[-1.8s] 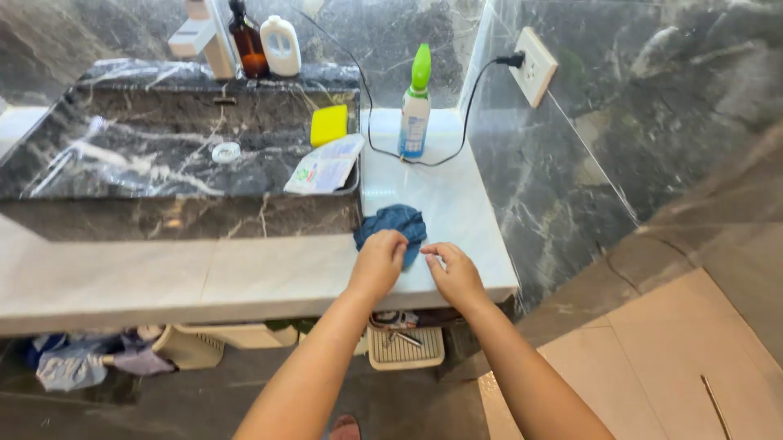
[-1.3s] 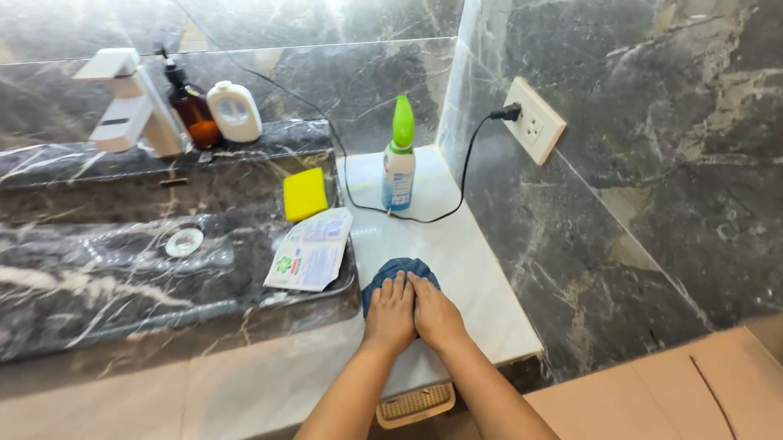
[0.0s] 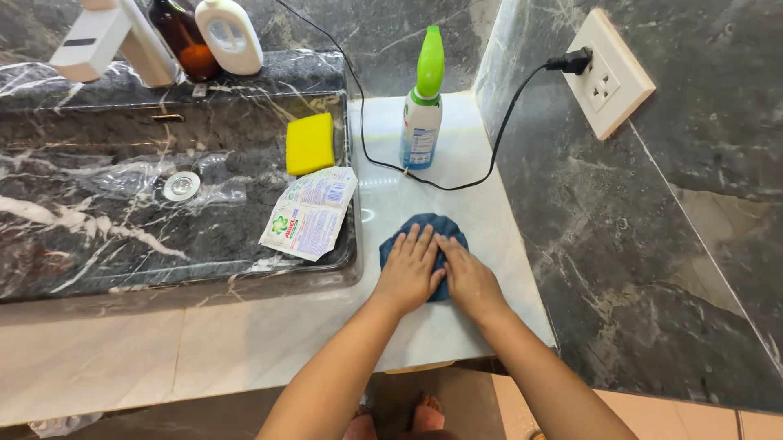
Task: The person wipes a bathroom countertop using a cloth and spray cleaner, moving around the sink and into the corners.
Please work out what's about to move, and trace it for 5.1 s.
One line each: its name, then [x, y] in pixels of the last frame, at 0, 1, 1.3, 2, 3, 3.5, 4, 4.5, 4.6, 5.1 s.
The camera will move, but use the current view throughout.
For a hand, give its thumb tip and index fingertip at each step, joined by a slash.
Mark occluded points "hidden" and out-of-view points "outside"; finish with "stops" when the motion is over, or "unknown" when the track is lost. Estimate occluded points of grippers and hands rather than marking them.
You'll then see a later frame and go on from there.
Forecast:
blue cloth: [423, 253] [419, 257] [419, 268] [411, 221] [393, 204] [390, 216] [393, 254] [394, 230] [394, 232] [395, 269]
white spray bottle with green trigger: [422, 114] [422, 114] [422, 114] [422, 114] [422, 114] [422, 114] [405, 120] [403, 133] [408, 135] [441, 188]
left hand: [441, 272]/[435, 236] [431, 272]/[433, 244] [428, 285]/[432, 255] [421, 233]/[422, 209] [419, 207]/[405, 181] [422, 224]/[410, 197] [413, 273]/[412, 238] [410, 236]/[413, 217] [406, 239]/[414, 222] [402, 275]/[416, 261]
right hand: [449, 265]/[441, 238] [441, 278]/[439, 246] [429, 284]/[439, 258] [421, 231]/[428, 208] [425, 204]/[431, 179] [412, 197]/[412, 182] [385, 129]/[440, 98] [384, 149]/[420, 116] [389, 155]/[421, 121] [419, 211]/[446, 162]

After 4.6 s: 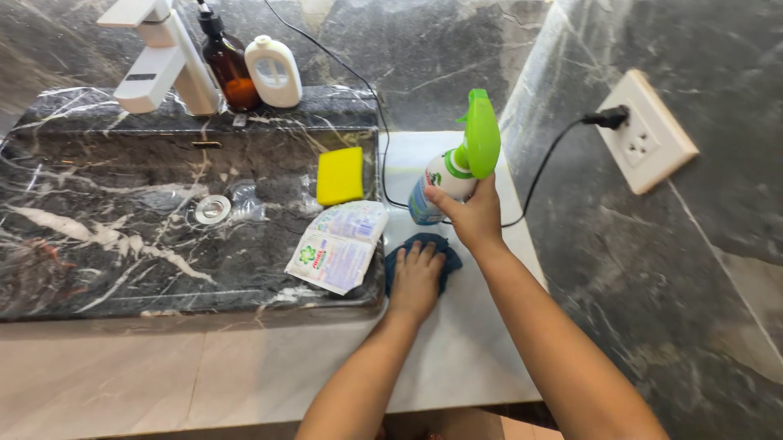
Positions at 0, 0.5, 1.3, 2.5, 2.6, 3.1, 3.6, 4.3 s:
blue cloth: [422, 264] [428, 311] [399, 367] outside stops
white spray bottle with green trigger: [451, 175] [477, 217] [494, 326] [464, 439] [460, 435] [444, 367] [439, 344] [436, 333]
left hand: [433, 271]/[441, 254] [428, 309]/[444, 295] [406, 357]/[422, 335] outside outside [458, 415]/[444, 378] [449, 377]/[435, 352] [444, 371]/[435, 345]
right hand: [429, 192]/[462, 159] [463, 253]/[491, 206] [482, 396]/[517, 344] outside outside [453, 415]/[467, 388] [451, 380]/[460, 347] [443, 360]/[453, 335]

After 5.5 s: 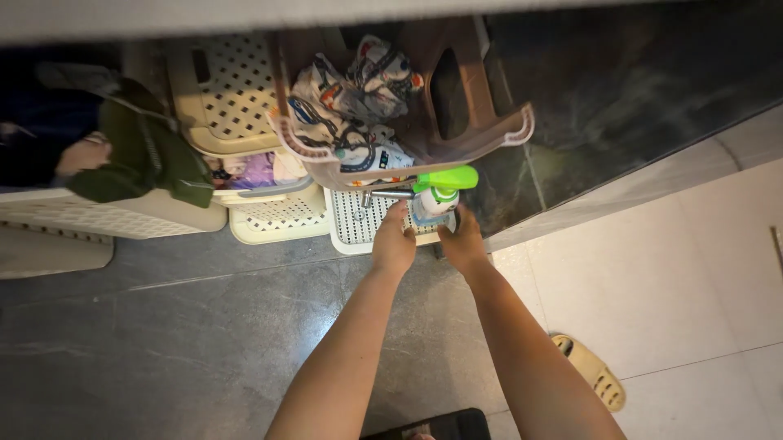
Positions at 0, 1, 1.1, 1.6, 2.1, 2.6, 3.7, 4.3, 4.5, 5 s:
blue cloth: hidden hidden hidden hidden [2, 184] outside outside outside outside outside
right hand: [439, 225]/[458, 200] [655, 219]/[610, 206] [778, 253]/[688, 230] unknown

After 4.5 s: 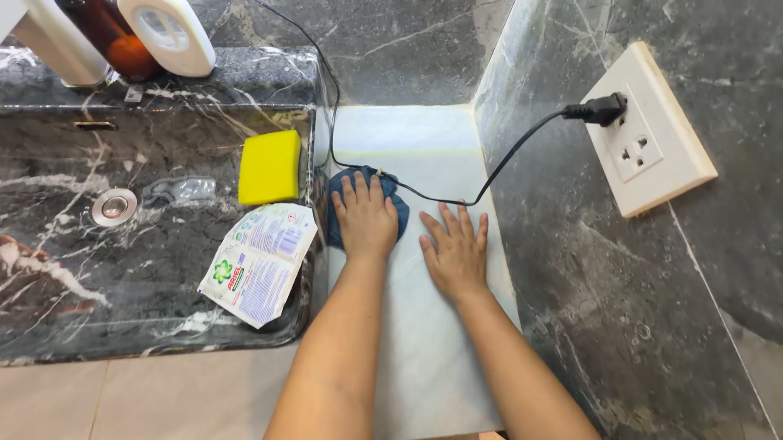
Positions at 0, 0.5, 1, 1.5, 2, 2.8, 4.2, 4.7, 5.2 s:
blue cloth: [366, 207] [370, 226] [369, 194] [358, 144] [402, 151] [434, 157] [440, 233] [464, 285] [430, 300]
left hand: [388, 200]/[372, 176] [396, 225]/[387, 198] [392, 184]/[381, 162] [379, 136]/[364, 113] [428, 156]/[429, 131] [460, 165]/[464, 141] [468, 242]/[470, 212] [493, 306]/[502, 275] [458, 312]/[464, 279]
right hand: [422, 240]/[423, 214] [431, 243]/[439, 212] [432, 233]/[437, 205] [430, 228]/[434, 202] [431, 225]/[435, 200] [442, 223]/[441, 205] [481, 339]/[498, 306] [479, 350]/[496, 310] [468, 331]/[484, 298]

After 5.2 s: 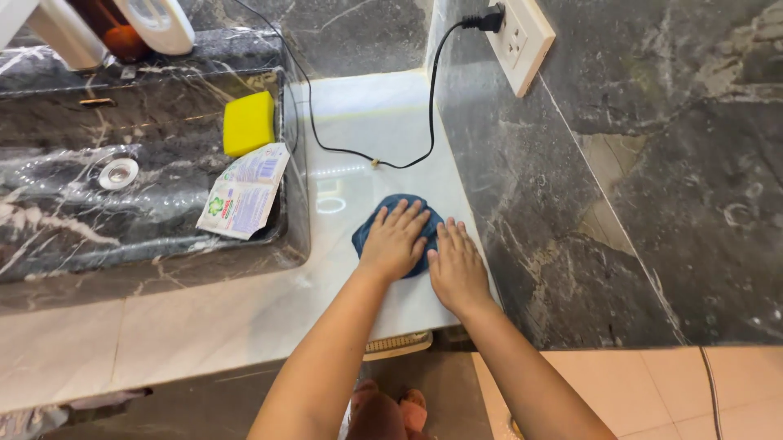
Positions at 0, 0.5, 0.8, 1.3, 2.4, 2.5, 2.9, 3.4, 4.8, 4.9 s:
blue cloth: [398, 233] [394, 172] [409, 215] [369, 240] [394, 284] [368, 268] [376, 240] [431, 279] [431, 260] [428, 265]
left hand: [423, 240]/[424, 212] [419, 177]/[417, 150] [433, 225]/[439, 197] [397, 245]/[394, 216] [416, 306]/[427, 277] [399, 282]/[406, 252] [405, 243]/[402, 213] [457, 293]/[459, 258] [463, 283]/[470, 243] [458, 288]/[467, 252]
right hand: [431, 253]/[443, 224] [442, 242]/[454, 216] [435, 254]/[446, 227] [437, 260]/[446, 235] [428, 288]/[428, 260] [432, 291]/[432, 260] [465, 296]/[460, 257] [452, 291]/[450, 257] [440, 260]/[442, 234] [438, 262]/[437, 240]

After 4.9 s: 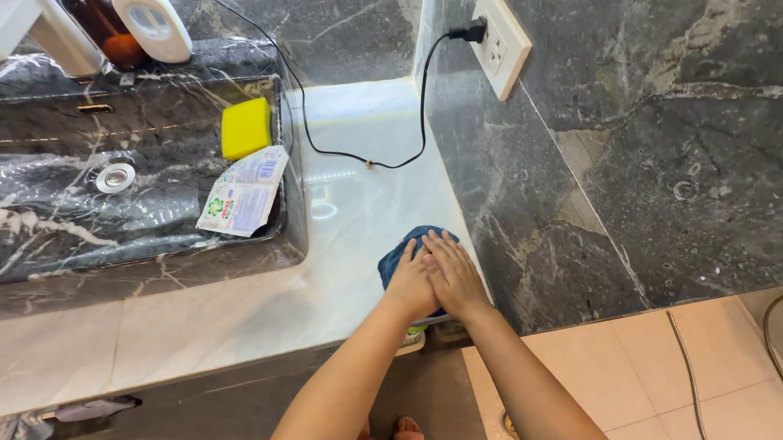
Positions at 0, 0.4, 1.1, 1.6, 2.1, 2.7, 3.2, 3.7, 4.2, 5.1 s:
blue cloth: [418, 263] [369, 270] [351, 231] [359, 278] [411, 222] [415, 271] [417, 247] [382, 261] [367, 257] [339, 194]
left hand: [448, 284]/[455, 249] [397, 278]/[396, 246] [381, 235]/[374, 205] [392, 293]/[396, 260] [439, 234]/[445, 210] [439, 300]/[454, 276] [436, 267]/[445, 246] [405, 286]/[420, 251] [391, 275]/[401, 250] [354, 188]/[339, 158]
right hand: [428, 259]/[426, 238] [425, 263]/[429, 242] [409, 265]/[427, 232] [364, 252]/[367, 224] [405, 216]/[401, 204] [414, 267]/[412, 252] [419, 232]/[411, 220] [382, 255]/[378, 236] [365, 249]/[358, 231] [352, 190]/[356, 174]

